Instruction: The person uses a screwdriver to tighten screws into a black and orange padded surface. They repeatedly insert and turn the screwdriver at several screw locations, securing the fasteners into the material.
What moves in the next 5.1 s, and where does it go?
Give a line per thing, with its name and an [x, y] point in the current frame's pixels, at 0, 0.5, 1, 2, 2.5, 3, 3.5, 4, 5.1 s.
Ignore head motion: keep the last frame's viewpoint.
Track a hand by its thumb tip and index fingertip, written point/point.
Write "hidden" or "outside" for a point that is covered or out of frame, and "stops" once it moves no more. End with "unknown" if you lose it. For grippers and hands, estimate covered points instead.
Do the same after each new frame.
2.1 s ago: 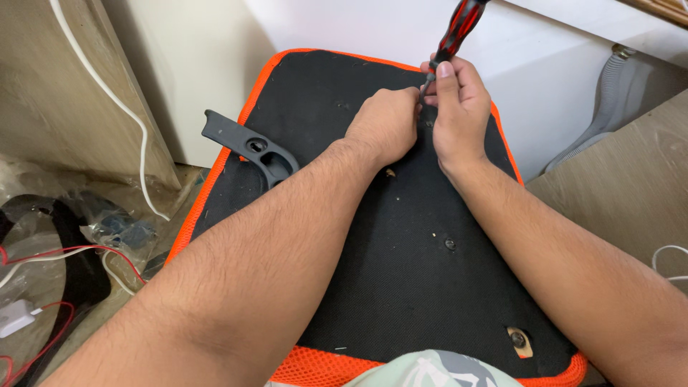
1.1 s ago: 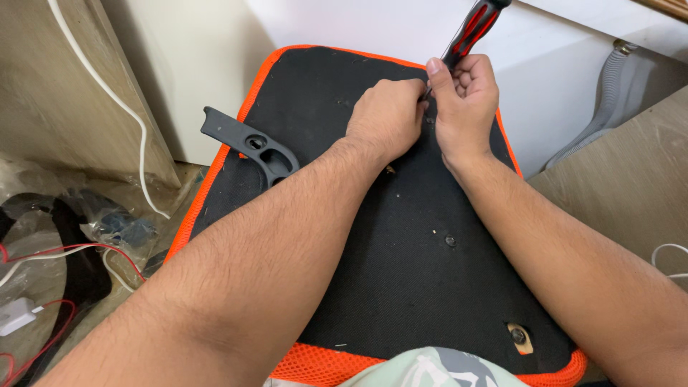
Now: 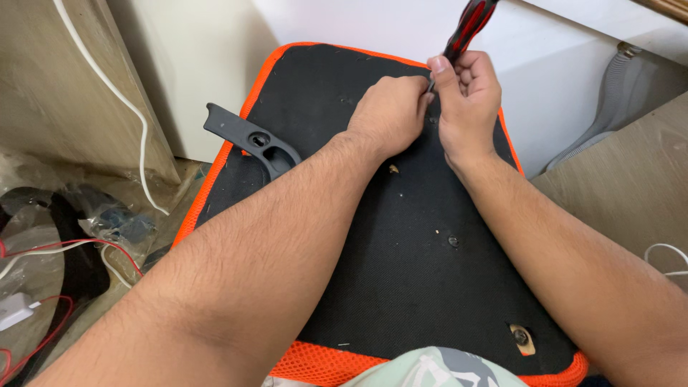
red and black screwdriver: [458, 42] [461, 43] [458, 41] [444, 45] [449, 48] [444, 49] [444, 47] [451, 47] [437, 51]
left hand: [429, 94]/[424, 104] [430, 94]/[426, 100] [428, 91]/[425, 102] [446, 59]/[440, 27] [451, 66]/[437, 58] [452, 68]/[434, 64] [450, 68]/[434, 55] [452, 67]/[438, 61] [452, 70]/[427, 73]
right hand: [441, 58]/[441, 60] [440, 57]/[442, 60] [447, 59]/[439, 57] [427, 87]/[421, 96] [428, 85]/[425, 94] [425, 93]/[425, 105] [422, 103]/[419, 103] [427, 100]/[422, 103] [422, 101]/[421, 103]

